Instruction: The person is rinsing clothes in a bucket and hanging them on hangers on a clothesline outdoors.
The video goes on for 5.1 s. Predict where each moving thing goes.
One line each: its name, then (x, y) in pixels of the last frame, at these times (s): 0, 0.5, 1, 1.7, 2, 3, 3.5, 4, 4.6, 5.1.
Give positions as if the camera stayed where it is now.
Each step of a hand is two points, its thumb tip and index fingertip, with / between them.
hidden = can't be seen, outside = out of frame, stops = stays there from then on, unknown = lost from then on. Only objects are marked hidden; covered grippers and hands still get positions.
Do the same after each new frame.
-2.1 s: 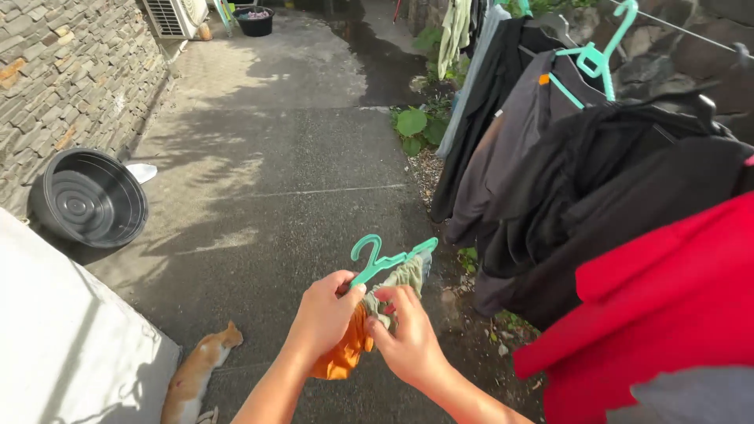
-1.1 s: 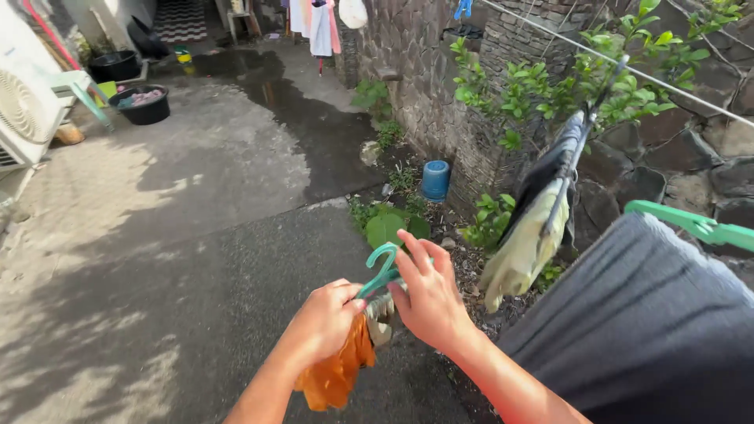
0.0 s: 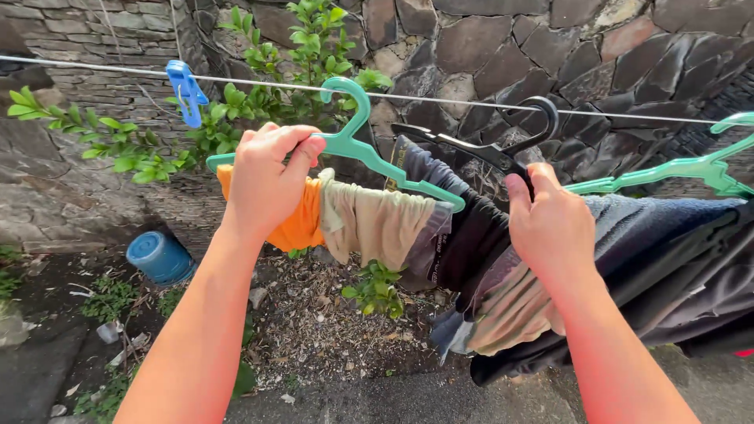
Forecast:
green hanger with orange and khaki underwear: (336, 188) (201, 191) (275, 187) (296, 179) (284, 186) hidden hidden hidden hidden hidden
black hanger with several underwear: (485, 230) (486, 233) (459, 222) (435, 219) (435, 217) hidden hidden hidden hidden hidden
left hand: (319, 141)/(320, 140) (201, 118)/(198, 116) (269, 130)/(268, 122) (284, 137)/(276, 122) (266, 159)/(247, 136) outside unknown
right hand: (510, 181)/(531, 170) (506, 170)/(533, 176) (484, 167)/(514, 175) (495, 170)/(502, 158) (500, 207)/(519, 175) outside unknown

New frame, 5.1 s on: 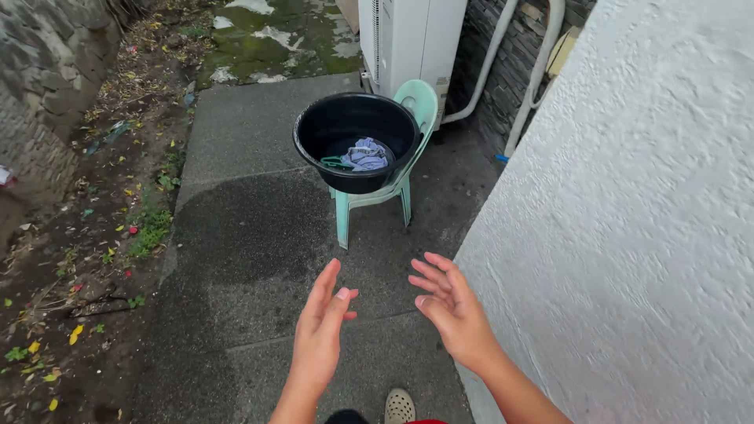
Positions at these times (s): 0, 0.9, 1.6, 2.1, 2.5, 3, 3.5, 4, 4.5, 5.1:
lavender underwear with lettered waistband: (365, 158) (365, 158) (376, 198) (363, 161) (369, 137) (378, 124) (377, 125) (378, 126) (365, 126) (357, 162)
left hand: (341, 292)/(332, 263) (366, 129)/(358, 127) (357, 198)/(352, 200) (380, 162)/(379, 164) (353, 146)/(361, 146) (376, 101)/(368, 98) (385, 108)/(374, 112) (369, 108)/(374, 120) (368, 94)/(367, 114) (350, 138)/(354, 152)
right hand: (423, 297)/(427, 252) (408, 148)/(409, 137) (389, 189)/(392, 188) (372, 170)/(372, 167) (371, 114)/(374, 107) (376, 116)/(373, 124) (370, 134)/(369, 141) (378, 108)/(369, 116) (362, 140)/(358, 136) (352, 165)/(351, 160)

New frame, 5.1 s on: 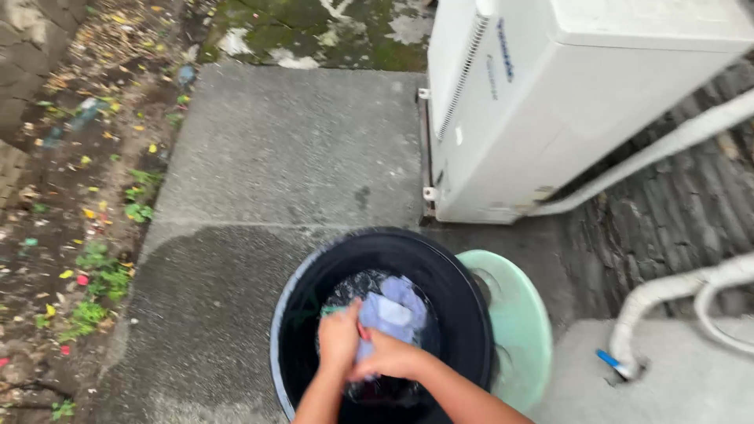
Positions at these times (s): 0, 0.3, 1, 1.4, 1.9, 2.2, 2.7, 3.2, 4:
lavender underwear with lettered waistband: (363, 346) (345, 363) (360, 373) (381, 342) (357, 331) (345, 323) (339, 293) (351, 306) (312, 350)
lavender underwear: (396, 309) (391, 323) (378, 332) (389, 312) (358, 319) (346, 315) (353, 299) (359, 320) (317, 361)
green plastic hanger: (336, 311) (336, 311) (336, 311) (336, 311) (336, 311) (336, 311) (336, 311) (336, 311) (398, 328)
left hand: (359, 307)/(361, 329) (337, 317)/(344, 343) (355, 326)/(370, 332) (375, 298)/(374, 293) (366, 281)/(358, 297) (343, 267)/(339, 285) (311, 264)/(324, 250) (344, 266)/(345, 270) (308, 330)/(309, 313)
right hand: (352, 376)/(355, 336) (389, 347)/(394, 322) (388, 329)/(384, 316) (380, 329)/(367, 323) (348, 347)/(339, 335) (332, 350)/(332, 338) (350, 305)/(342, 300) (341, 321)/(336, 317) (418, 345)/(430, 337)

